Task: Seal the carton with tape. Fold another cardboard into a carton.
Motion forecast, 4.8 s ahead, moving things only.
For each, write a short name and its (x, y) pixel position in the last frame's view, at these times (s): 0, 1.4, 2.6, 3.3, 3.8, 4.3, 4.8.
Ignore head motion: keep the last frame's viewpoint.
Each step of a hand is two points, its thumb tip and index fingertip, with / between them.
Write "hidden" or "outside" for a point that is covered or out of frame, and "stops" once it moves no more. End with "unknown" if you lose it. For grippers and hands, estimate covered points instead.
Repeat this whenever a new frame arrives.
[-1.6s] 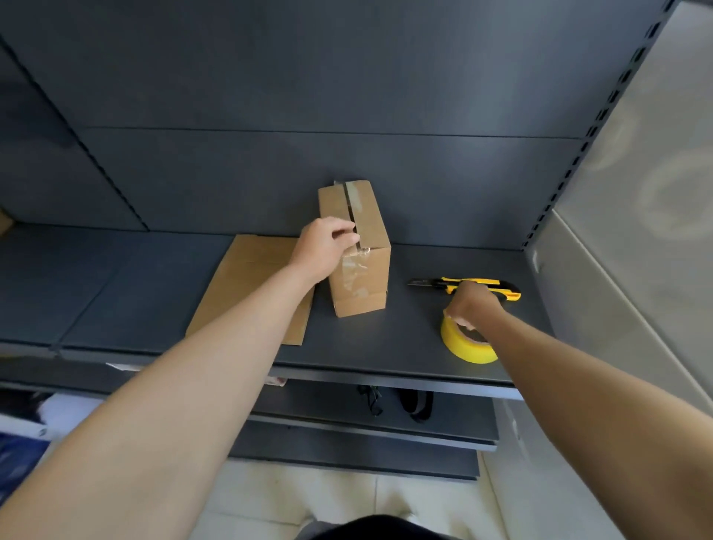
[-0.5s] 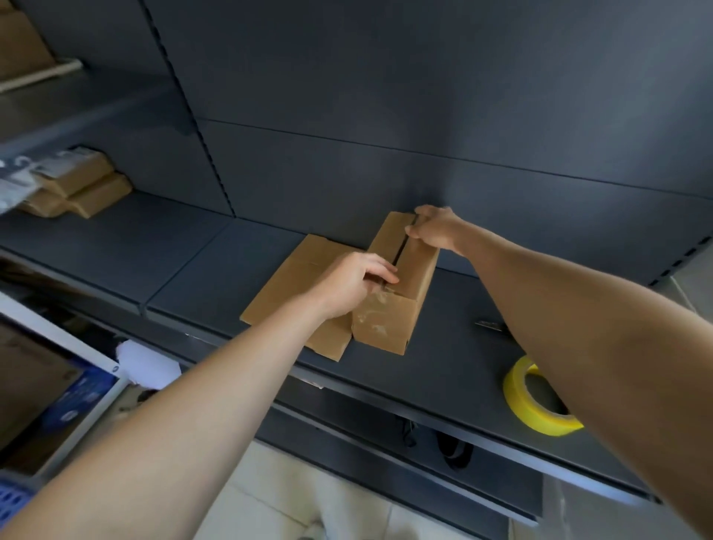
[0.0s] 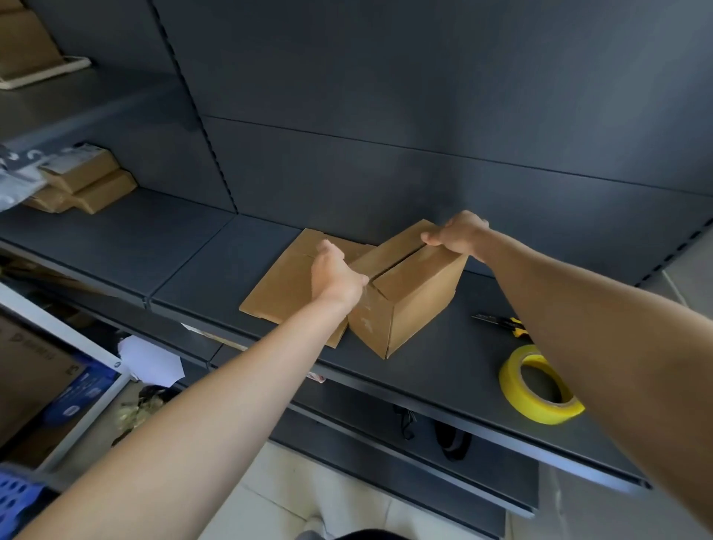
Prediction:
brown cardboard carton with taped seam: (409, 288) (428, 295) (382, 207) (264, 204) (217, 202) (211, 203) (208, 202)
left hand: (360, 275)/(339, 253) (375, 271)/(381, 284) (318, 230)/(318, 211) (223, 239)/(226, 221) (183, 227)/(181, 218) (182, 217)/(182, 211) (177, 221)/(176, 221)
right hand: (423, 232)/(444, 237) (478, 244)/(479, 253) (423, 260)/(412, 243) (313, 197)/(298, 214) (254, 190)/(246, 208) (238, 198)/(230, 209) (239, 201)/(243, 216)

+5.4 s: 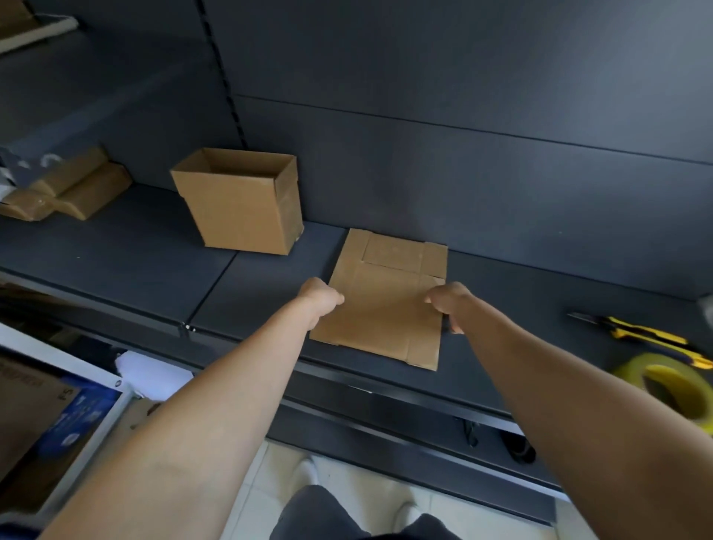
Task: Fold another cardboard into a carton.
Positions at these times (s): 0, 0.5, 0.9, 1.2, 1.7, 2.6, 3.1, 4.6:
foldable brown cardboard carton: (384, 298) (457, 292) (523, 314) (540, 330) (563, 336) (565, 326) (576, 328) (570, 335)
left hand: (341, 297)/(324, 290) (410, 291)/(388, 284) (498, 232)/(431, 206) (512, 252)/(451, 221) (540, 260)/(457, 228) (526, 306)/(501, 242) (539, 284)/(536, 241) (551, 294)/(555, 246)
right hand: (423, 299)/(427, 298) (484, 267)/(491, 263) (564, 283)/(534, 278) (556, 301)/(551, 286) (606, 289)/(594, 305) (636, 249)/(653, 271) (661, 257)/(657, 293) (634, 309)/(628, 296)

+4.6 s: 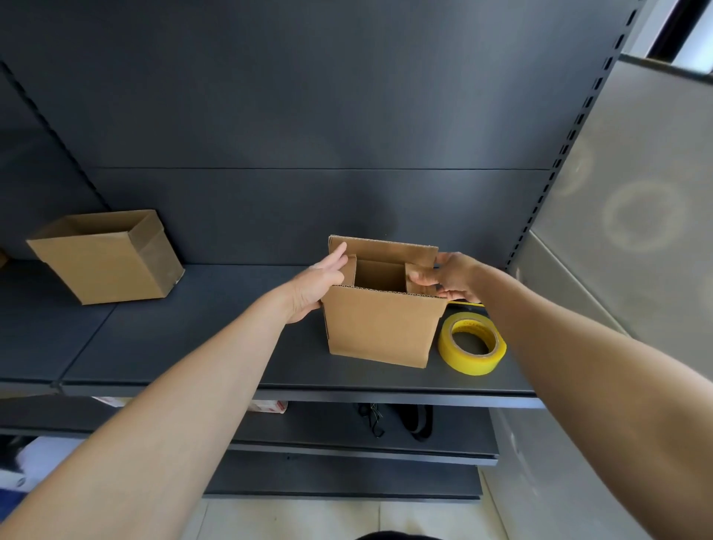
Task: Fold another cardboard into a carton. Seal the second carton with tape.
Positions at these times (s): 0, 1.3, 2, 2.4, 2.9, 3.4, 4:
yellow tape roll: (471, 343) (471, 343) (468, 345) (466, 334) (439, 261) (408, 268) (416, 257)
left hand: (343, 278)/(346, 243) (356, 283)/(357, 271) (368, 272)/(376, 269) (367, 271)/(375, 270) (367, 271)/(376, 271) (365, 273)/(375, 274) (365, 272)/(376, 265)
right hand: (406, 277)/(410, 270) (416, 289)/(405, 270) (469, 338)/(464, 341) (466, 337)/(470, 333) (430, 228)/(430, 232) (397, 280)/(386, 267) (362, 241)/(392, 255)

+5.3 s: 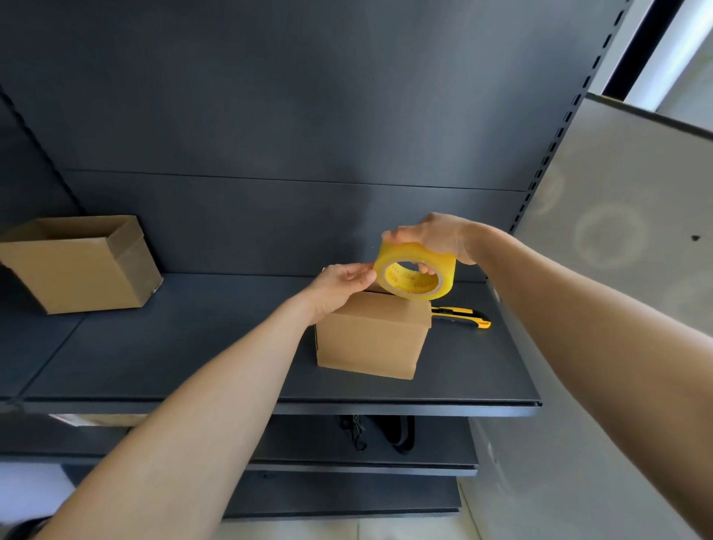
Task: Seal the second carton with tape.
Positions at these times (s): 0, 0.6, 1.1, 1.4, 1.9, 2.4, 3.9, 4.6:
yellow tape roll: (414, 269) (388, 275) (391, 266) (389, 264) (373, 261) (364, 249) (411, 263) (404, 251)
left hand: (375, 273)/(382, 270) (365, 237)/(375, 270) (369, 251)/(372, 239) (374, 261)/(372, 242) (393, 270)/(364, 244) (360, 240)/(365, 243) (368, 286)/(381, 278) (393, 264)/(394, 263)
right hand: (379, 235)/(406, 260) (376, 241)/(382, 255) (399, 264)/(400, 267) (396, 264)/(398, 267) (385, 253)/(390, 266) (380, 259)/(385, 241) (412, 230)/(404, 235) (401, 243)/(399, 244)

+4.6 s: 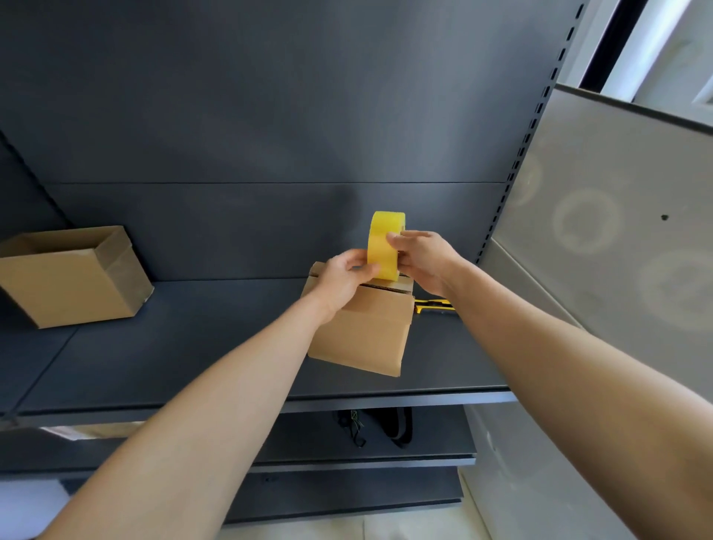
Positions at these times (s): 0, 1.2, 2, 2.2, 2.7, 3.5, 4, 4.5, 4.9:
yellow tape roll: (385, 245) (388, 255) (412, 269) (413, 265) (397, 276) (412, 275) (405, 267) (414, 267) (415, 270)
left hand: (377, 259)/(379, 258) (380, 255)/(380, 271) (388, 278)/(397, 262) (379, 278)/(381, 264) (368, 246)/(386, 261) (384, 259)/(389, 275) (381, 247)/(392, 264) (383, 255)/(399, 268) (385, 258)/(395, 267)
right hand: (384, 238)/(383, 240) (409, 236)/(392, 236) (448, 255)/(423, 251) (441, 254)/(432, 251) (411, 262)/(404, 265) (418, 237)/(418, 250) (414, 234)/(406, 247) (420, 229)/(416, 240) (436, 242)/(429, 254)

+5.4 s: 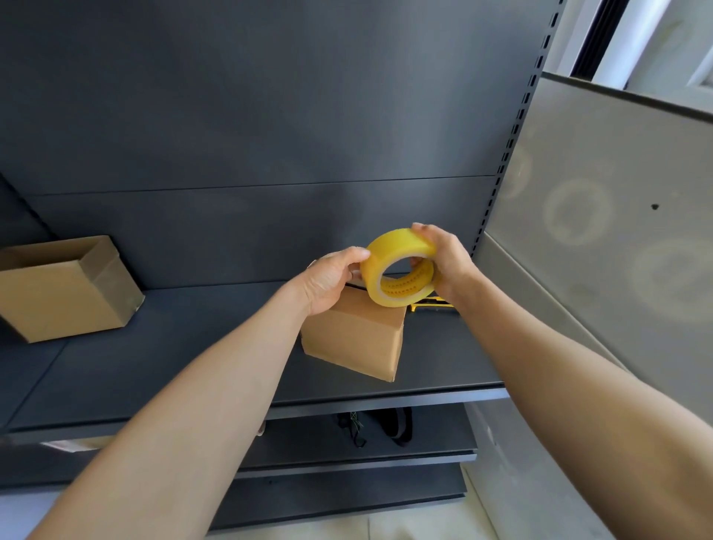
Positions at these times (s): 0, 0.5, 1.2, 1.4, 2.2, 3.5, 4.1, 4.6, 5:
yellow tape roll: (400, 267) (383, 259) (382, 258) (382, 261) (376, 247) (377, 253) (359, 216) (318, 219) (288, 226)
left hand: (371, 250)/(378, 268) (361, 225)/(375, 249) (386, 266)/(351, 220) (390, 267)/(381, 254) (372, 250)/(371, 248) (365, 235)/(365, 239) (366, 206)/(360, 201) (334, 196)/(328, 205) (274, 210)/(284, 208)
right hand: (414, 226)/(413, 240) (386, 230)/(386, 240) (394, 244)/(395, 248) (390, 242)/(395, 249) (391, 230)/(383, 214) (385, 263)/(393, 238) (369, 226)/(377, 202) (327, 230)/(330, 197) (304, 227)/(305, 203)

